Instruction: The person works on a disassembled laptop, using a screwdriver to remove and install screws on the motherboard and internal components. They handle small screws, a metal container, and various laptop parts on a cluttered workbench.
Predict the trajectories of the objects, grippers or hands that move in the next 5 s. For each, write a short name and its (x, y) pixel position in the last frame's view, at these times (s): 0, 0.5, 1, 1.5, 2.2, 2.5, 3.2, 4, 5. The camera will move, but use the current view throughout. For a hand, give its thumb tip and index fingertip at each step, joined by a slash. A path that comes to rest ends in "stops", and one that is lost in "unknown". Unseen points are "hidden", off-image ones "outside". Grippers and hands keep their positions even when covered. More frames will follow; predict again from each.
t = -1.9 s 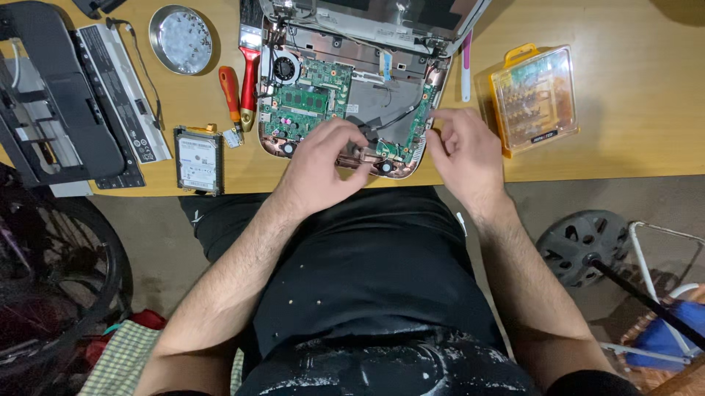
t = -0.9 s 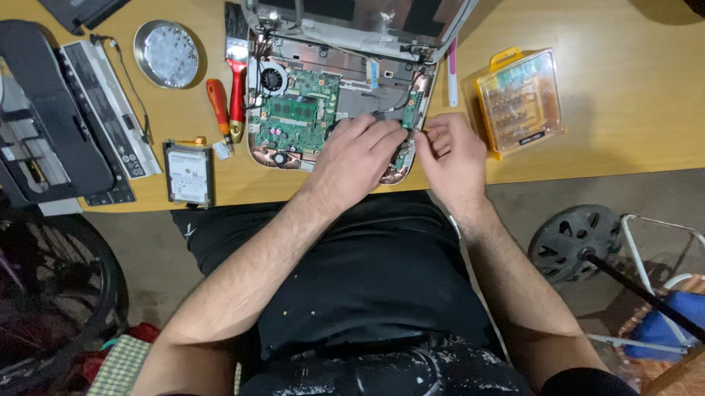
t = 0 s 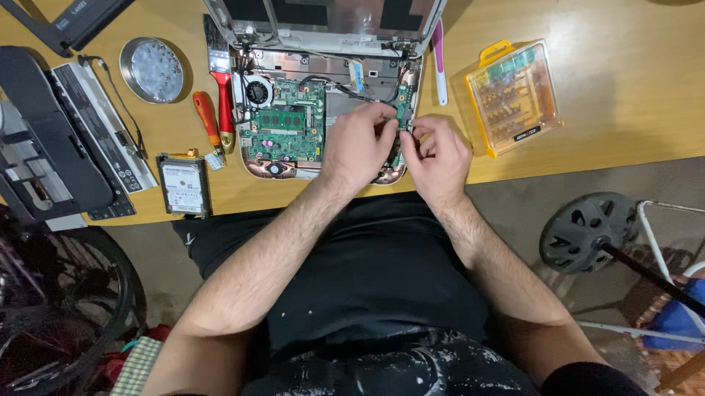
left hand: (396, 123)/(397, 117) (397, 144)/(393, 128) (397, 123)/(397, 114) (393, 118)/(395, 98) (390, 135)/(394, 107) (393, 160)/(401, 123) (393, 163)/(399, 116) (394, 159)/(405, 119) (402, 139)/(407, 108)
right hand: (407, 131)/(416, 125) (421, 129)/(419, 120) (425, 133)/(424, 123) (419, 134)/(420, 120) (406, 142)/(406, 125) (412, 141)/(424, 125) (414, 138)/(421, 125) (414, 138)/(419, 127) (412, 148)/(418, 114)

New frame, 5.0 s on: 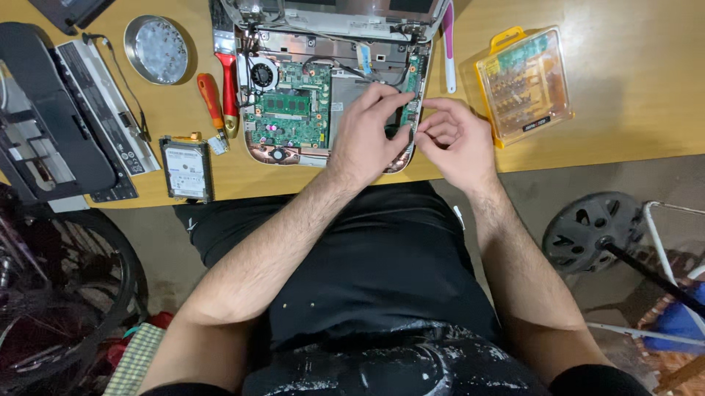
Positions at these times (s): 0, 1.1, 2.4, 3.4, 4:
left hand: (407, 127)/(414, 94) (406, 124)/(412, 89) (411, 126)/(409, 87) (372, 132)/(370, 133) (368, 154)/(357, 158)
right hand: (417, 137)/(425, 101) (416, 135)/(432, 82) (421, 126)/(434, 79) (404, 129)/(396, 123) (403, 142)/(400, 111)

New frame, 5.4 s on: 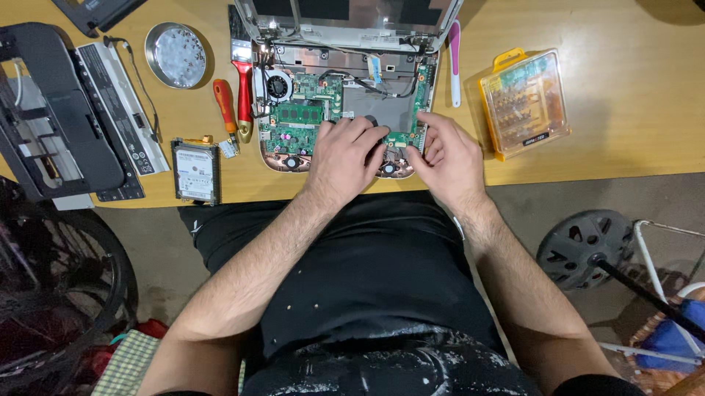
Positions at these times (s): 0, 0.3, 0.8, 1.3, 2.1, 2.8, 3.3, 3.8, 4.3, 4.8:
orange-red screwdriver: (225, 108) (225, 108) (225, 108) (225, 108) (225, 108) (225, 108) (225, 108) (222, 108) (284, 150) (322, 147)
round metal screw tin: (176, 55) (176, 55) (176, 55) (176, 55) (176, 55) (176, 55) (176, 55) (176, 55) (176, 55) (193, 74)
left hand: (385, 145)/(386, 135) (384, 145)/(386, 134) (385, 145)/(385, 131) (384, 145)/(400, 98) (386, 145)/(383, 132) (368, 158)/(367, 141) (211, 133)/(207, 140) (222, 127)/(213, 133) (200, 105)/(174, 91) (215, 99)/(132, 40)
right hand: (411, 148)/(420, 114) (411, 148)/(419, 113) (412, 148)/(420, 113) (412, 148)/(420, 114) (411, 151)/(423, 114) (422, 155)/(430, 144) (308, 204)/(321, 203) (269, 179)/(270, 178) (276, 136)/(272, 153) (319, 132)/(312, 145)

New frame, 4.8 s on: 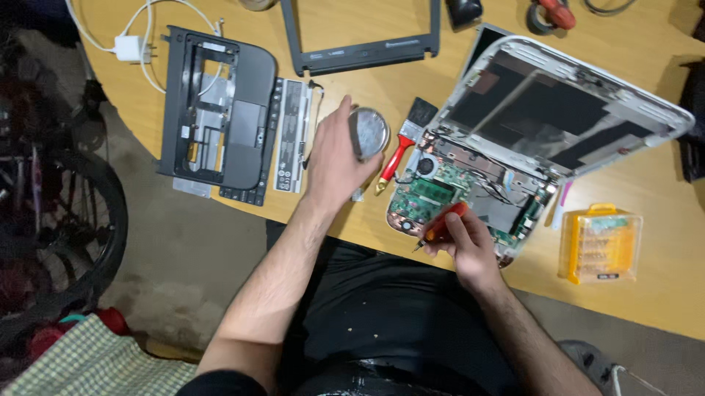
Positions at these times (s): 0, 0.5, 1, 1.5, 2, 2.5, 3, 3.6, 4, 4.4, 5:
orange-red screwdriver: (443, 223) (489, 270) (516, 338) (507, 339) (573, 347) (553, 372) (538, 376) (510, 378) (574, 381) (580, 376) (569, 379)
round metal screw tin: (367, 133) (439, 289) (481, 374) (471, 373) (466, 361) (461, 357) stops
left hand: (379, 158)/(348, 98) (449, 326)/(441, 251) outside/(499, 334) outside/(496, 342) outside/(479, 330) outside/(476, 324) stops
right hand: (451, 213)/(436, 219) (484, 277)/(483, 289) (510, 354)/(493, 345) (496, 345)/(479, 334) (573, 350)/(560, 342) (523, 377)/(563, 369) (507, 375)/(551, 373) (479, 376)/(522, 380) (553, 376)/(582, 378) (563, 370)/(590, 374) (550, 373)/(579, 376)

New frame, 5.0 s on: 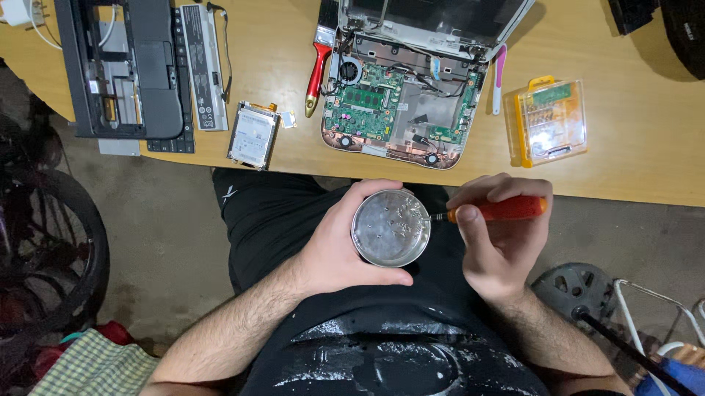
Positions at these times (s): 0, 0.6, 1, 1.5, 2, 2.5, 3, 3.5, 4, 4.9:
orange-red screwdriver: (491, 210) (483, 214) (469, 216) (461, 220) (463, 219) (472, 199) (474, 193) (458, 183) (451, 178) (436, 147)
round metal screw tin: (391, 228) (393, 229) (392, 230) (392, 232) (391, 230) (392, 229) (392, 231) (392, 233) (389, 231) (283, 81)
left hand: (408, 284)/(397, 187) (410, 287)/(398, 185) (410, 287)/(399, 186) (411, 289)/(399, 186) (410, 288)/(399, 186) (410, 285)/(400, 183) (410, 283)/(398, 178) (409, 283)/(402, 187) (408, 264)/(396, 188) (296, 105)/(269, 50)
right hand: (467, 204)/(496, 199) (442, 218)/(480, 204) (431, 219)/(462, 204) (420, 225)/(453, 210) (421, 224)/(454, 207) (434, 207)/(469, 188) (440, 198)/(468, 183) (441, 180)/(449, 174) (435, 177)/(441, 170) (429, 143)/(430, 138)

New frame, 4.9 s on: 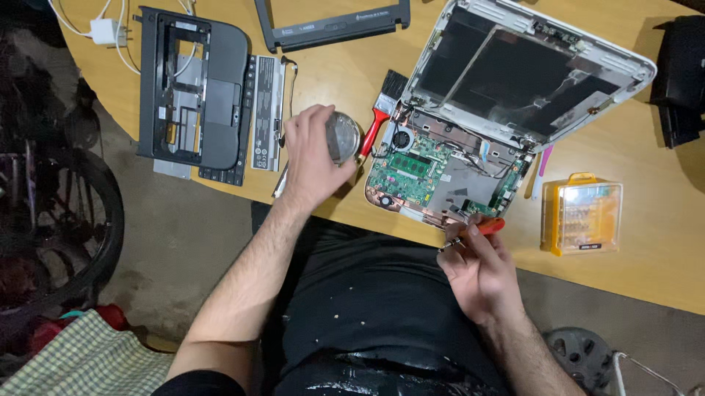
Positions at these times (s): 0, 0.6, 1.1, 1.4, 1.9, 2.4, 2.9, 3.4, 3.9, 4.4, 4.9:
orange-red screwdriver: (477, 231) (502, 219) (530, 229) (538, 232) (537, 236) (559, 268) (563, 278) (560, 280) (554, 279) (580, 262) (561, 225)
round metal screw tin: (338, 137) (342, 111) stops
left hand: (346, 160)/(332, 109) (371, 136)/(359, 106) (477, 228)/(485, 215) (480, 227)/(487, 215) (478, 226)/(483, 220) (480, 244)/(487, 237) (479, 249)/(485, 243) (480, 249)/(486, 244) (482, 247)/(490, 241) (472, 239)/(480, 222) (473, 221)/(482, 202)
right hand: (470, 226)/(471, 220) (489, 220)/(500, 211) (523, 226)/(536, 221) (526, 228)/(540, 222) (519, 233)/(539, 227) (527, 256)/(564, 260) (527, 263)/(564, 272) (523, 264)/(559, 275) (518, 264)/(554, 270) (551, 245)/(581, 251) (541, 212)/(567, 219)

